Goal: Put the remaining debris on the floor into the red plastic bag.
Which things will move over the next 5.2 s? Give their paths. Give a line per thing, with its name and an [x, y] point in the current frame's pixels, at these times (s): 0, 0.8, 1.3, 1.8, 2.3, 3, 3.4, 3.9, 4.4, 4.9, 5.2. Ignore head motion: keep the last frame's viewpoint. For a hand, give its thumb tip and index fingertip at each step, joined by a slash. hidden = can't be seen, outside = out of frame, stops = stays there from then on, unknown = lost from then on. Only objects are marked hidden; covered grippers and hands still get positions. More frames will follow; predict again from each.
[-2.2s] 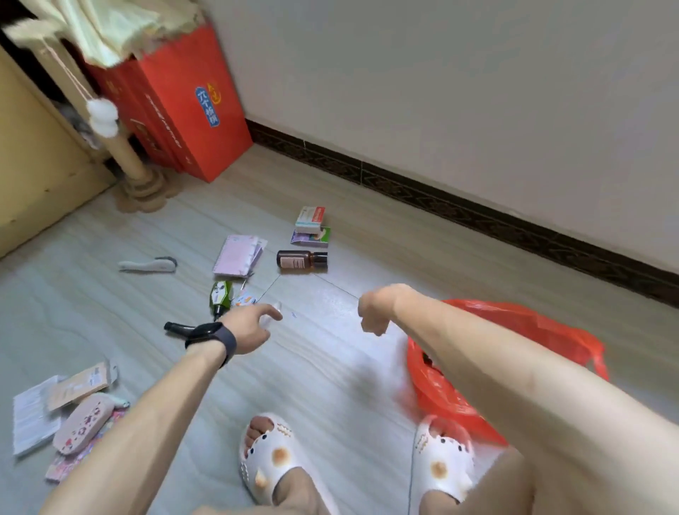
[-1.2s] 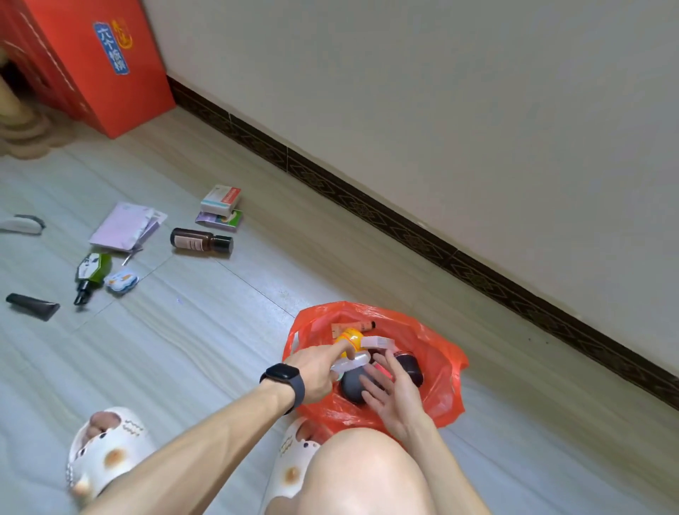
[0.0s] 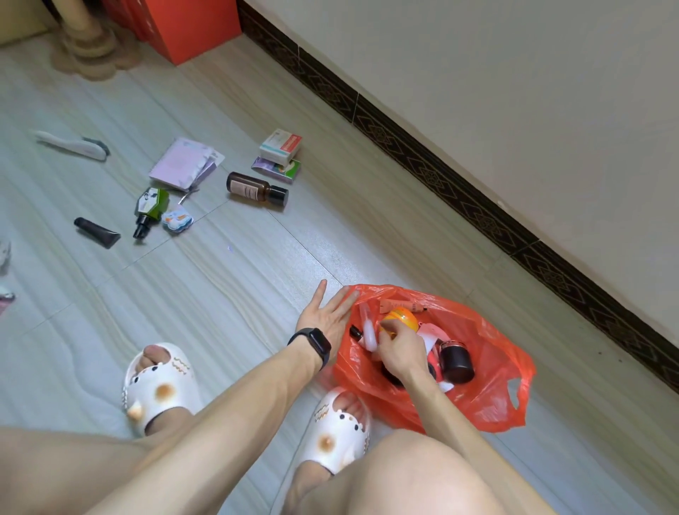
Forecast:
brown bottle with black cap: [257, 190] [257, 190] [257, 190] [257, 216] [257, 265] [401, 316] [403, 385] [396, 395] stops
small blue and white cartoon case: [177, 220] [177, 220] [177, 220] [180, 210] [203, 299] [311, 270] [367, 329] [390, 358] [429, 373] [436, 371] [422, 389]
left hand: [338, 334]/[354, 301] [152, 262]/[171, 236] [190, 293]/[181, 257] [187, 230]/[191, 206] [197, 298]/[204, 290] [304, 266]/[324, 257] [369, 341]/[374, 325] [395, 374]/[397, 323] [392, 386]/[404, 339] [346, 364]/[357, 335] [299, 241]/[310, 210]
right hand: [383, 331]/[378, 323] [238, 218]/[237, 191] [232, 234]/[225, 204] [252, 226]/[255, 203] [250, 265]/[255, 249] [396, 319]/[398, 298] [413, 410]/[413, 371] [416, 402]/[413, 363] [428, 375]/[431, 361] [426, 398]/[427, 366] [386, 308]/[374, 281]

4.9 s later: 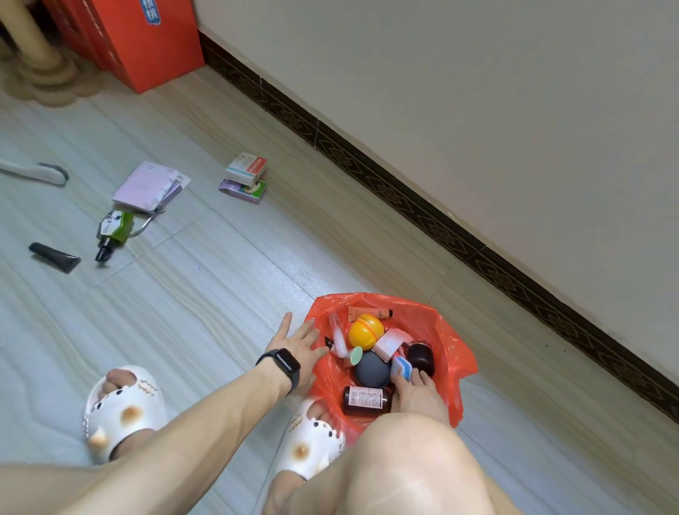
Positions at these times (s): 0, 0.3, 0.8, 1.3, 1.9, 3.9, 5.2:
purple and green flat box: [242, 190] [242, 190] [242, 190] [242, 190] [231, 283] [406, 346] [406, 346]
green spray bottle: [114, 230] [114, 230] [114, 230] [114, 230] [113, 218] [359, 366] [340, 330]
left hand: [317, 369]/[327, 341] [266, 251]/[276, 223] [112, 295]/[114, 263] [163, 307]/[152, 274] [124, 235]/[119, 208] [344, 374]/[360, 338] [247, 243]/[262, 210]
right hand: [394, 397]/[394, 367] [349, 309]/[338, 285] [215, 273]/[200, 250] [223, 214]/[234, 191] [238, 305]/[241, 289] [365, 363]/[368, 354] [334, 273]/[324, 245]

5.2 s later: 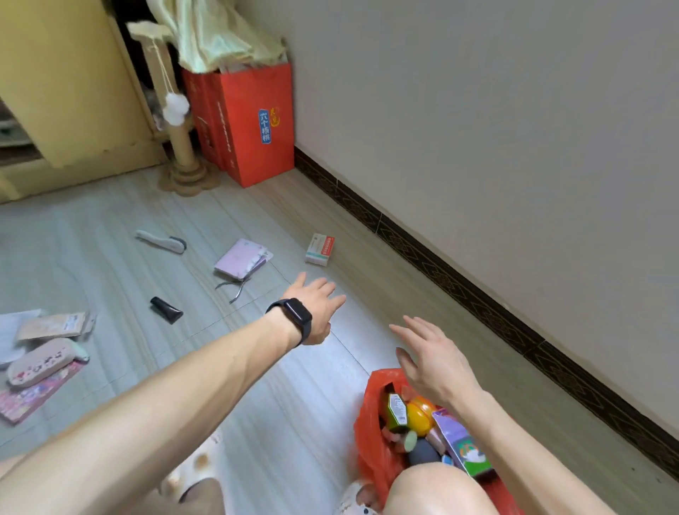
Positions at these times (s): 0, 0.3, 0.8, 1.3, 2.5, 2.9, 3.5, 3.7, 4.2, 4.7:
pink spiral notebook: [241, 259] [241, 259] [241, 259] [241, 259] [245, 260] [349, 292] [423, 409] [456, 418] [413, 429] [388, 426]
white and red medicine box: [319, 248] [319, 248] [319, 248] [316, 258] [340, 304] [418, 373] [440, 433] [447, 452] stops
left hand: [329, 318]/[342, 291] [245, 286]/[256, 260] [241, 350]/[244, 325] [253, 286]/[245, 268] [232, 283]/[245, 250] [328, 321]/[354, 283] [380, 437]/[430, 396] [390, 426]/[407, 365] [395, 389]/[395, 377] [374, 400]/[392, 378]
right hand: [400, 352]/[391, 326] [333, 293]/[327, 268] [297, 328]/[301, 315] [294, 285]/[316, 266] [333, 304]/[332, 305] [426, 394]/[427, 397] [435, 421]/[439, 413] [479, 431]/[478, 424] [412, 467]/[412, 442] [396, 452]/[398, 431]

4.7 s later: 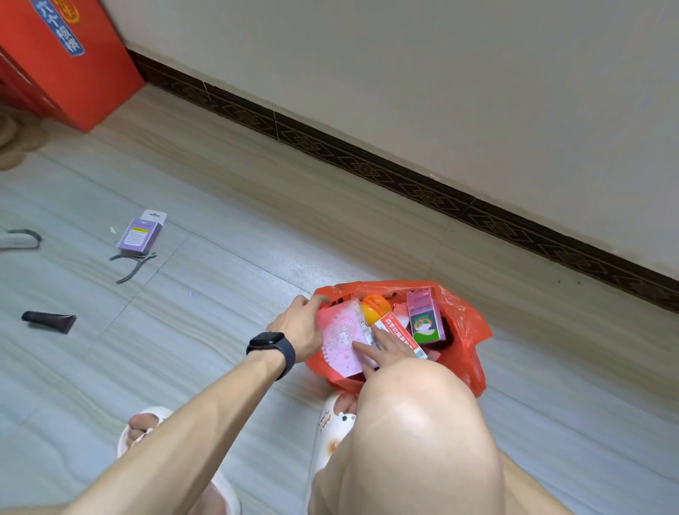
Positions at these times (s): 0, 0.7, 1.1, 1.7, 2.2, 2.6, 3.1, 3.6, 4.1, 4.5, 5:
purple box with hang tab: [141, 233] [141, 233] [141, 233] [140, 235] [212, 263] [231, 310] [288, 287] [393, 336] [390, 336] [359, 274] [359, 274]
metal cuticle nippers: [135, 263] [135, 263] [135, 263] [135, 263] [141, 260] [131, 339] [100, 267] [279, 253] [362, 279] [379, 296] [352, 309]
left hand: [315, 327]/[330, 297] outside outside [119, 365]/[93, 337] [133, 283]/[127, 258] [110, 374]/[122, 359] [73, 281]/[76, 279] [257, 251]/[256, 255] [351, 284]/[349, 284] [378, 307]/[375, 293] [328, 298]/[328, 311]
right hand: [355, 361]/[355, 339] [123, 252]/[100, 214] [50, 305]/[27, 283] [120, 250]/[120, 225] [181, 290]/[187, 265] [198, 331]/[204, 311] [250, 324]/[254, 273] [378, 370]/[398, 323] [393, 300]/[380, 306] [391, 301]/[388, 298] [429, 347]/[477, 335]

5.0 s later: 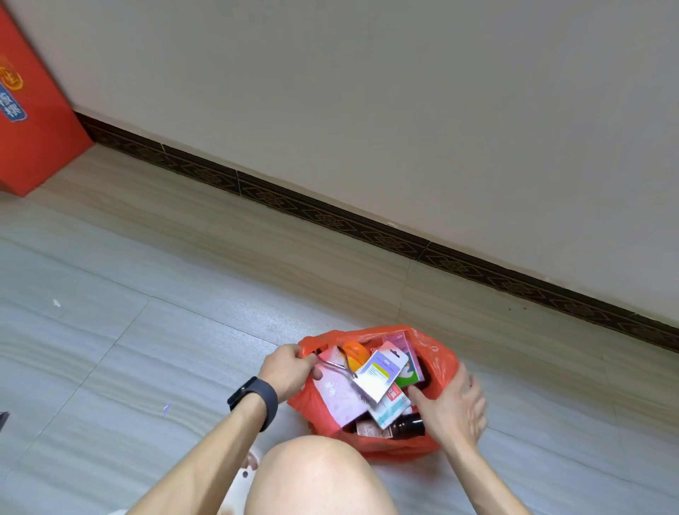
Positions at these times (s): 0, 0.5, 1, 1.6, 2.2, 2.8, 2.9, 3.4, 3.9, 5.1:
red plastic bag: [373, 391] [367, 349] [325, 355] [314, 353] [329, 328] [307, 338] stops
black cosmetic tube: [3, 419] [3, 419] [3, 419] [3, 419] [3, 419] [3, 419] [3, 419] [3, 419] [3, 419] [63, 423]
left hand: [313, 357]/[314, 370] [309, 236]/[321, 250] [249, 337]/[239, 298] [252, 340]/[248, 337] [245, 323]/[273, 291] [256, 331]/[273, 294] [246, 317]/[257, 278] outside outside outside
right hand: [413, 392]/[454, 374] [471, 249]/[445, 261] [405, 329]/[418, 334] [388, 352]/[381, 345] [370, 348]/[358, 294] [352, 344]/[336, 307] [328, 325]/[309, 293] outside outside [36, 459]/[22, 459]

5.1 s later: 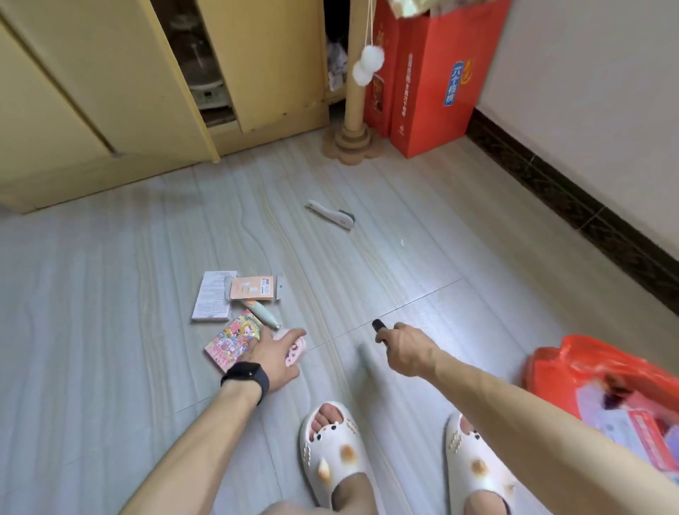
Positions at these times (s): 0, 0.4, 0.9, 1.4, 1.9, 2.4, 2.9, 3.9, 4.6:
red plastic bag: [599, 398] [599, 398] [599, 398] [599, 398] [650, 438] [656, 444] outside hidden [480, 356]
black cosmetic tube: [380, 327] [466, 268] [668, 432] [644, 390] [644, 390] [644, 390] hidden hidden hidden
pink oval cartoon case: [291, 346] [434, 244] [625, 325] outside [652, 421] [617, 438] [617, 438] hidden hidden
colorful pink cartoon packet: [233, 341] [233, 341] [233, 341] [233, 341] [233, 341] [233, 341] [233, 341] [233, 341] [251, 341]
left hand: [296, 364]/[305, 330] [428, 265]/[452, 216] [579, 339]/[603, 267] outside [579, 410]/[575, 403] [551, 377]/[599, 368] [590, 373]/[614, 356] [233, 376]/[233, 339] [267, 356]/[251, 324]
right hand: [392, 345]/[377, 337] [516, 296]/[487, 290] outside [674, 432]/[658, 430] [674, 442]/[678, 431] outside outside [341, 346]/[327, 320] [264, 327]/[259, 313]

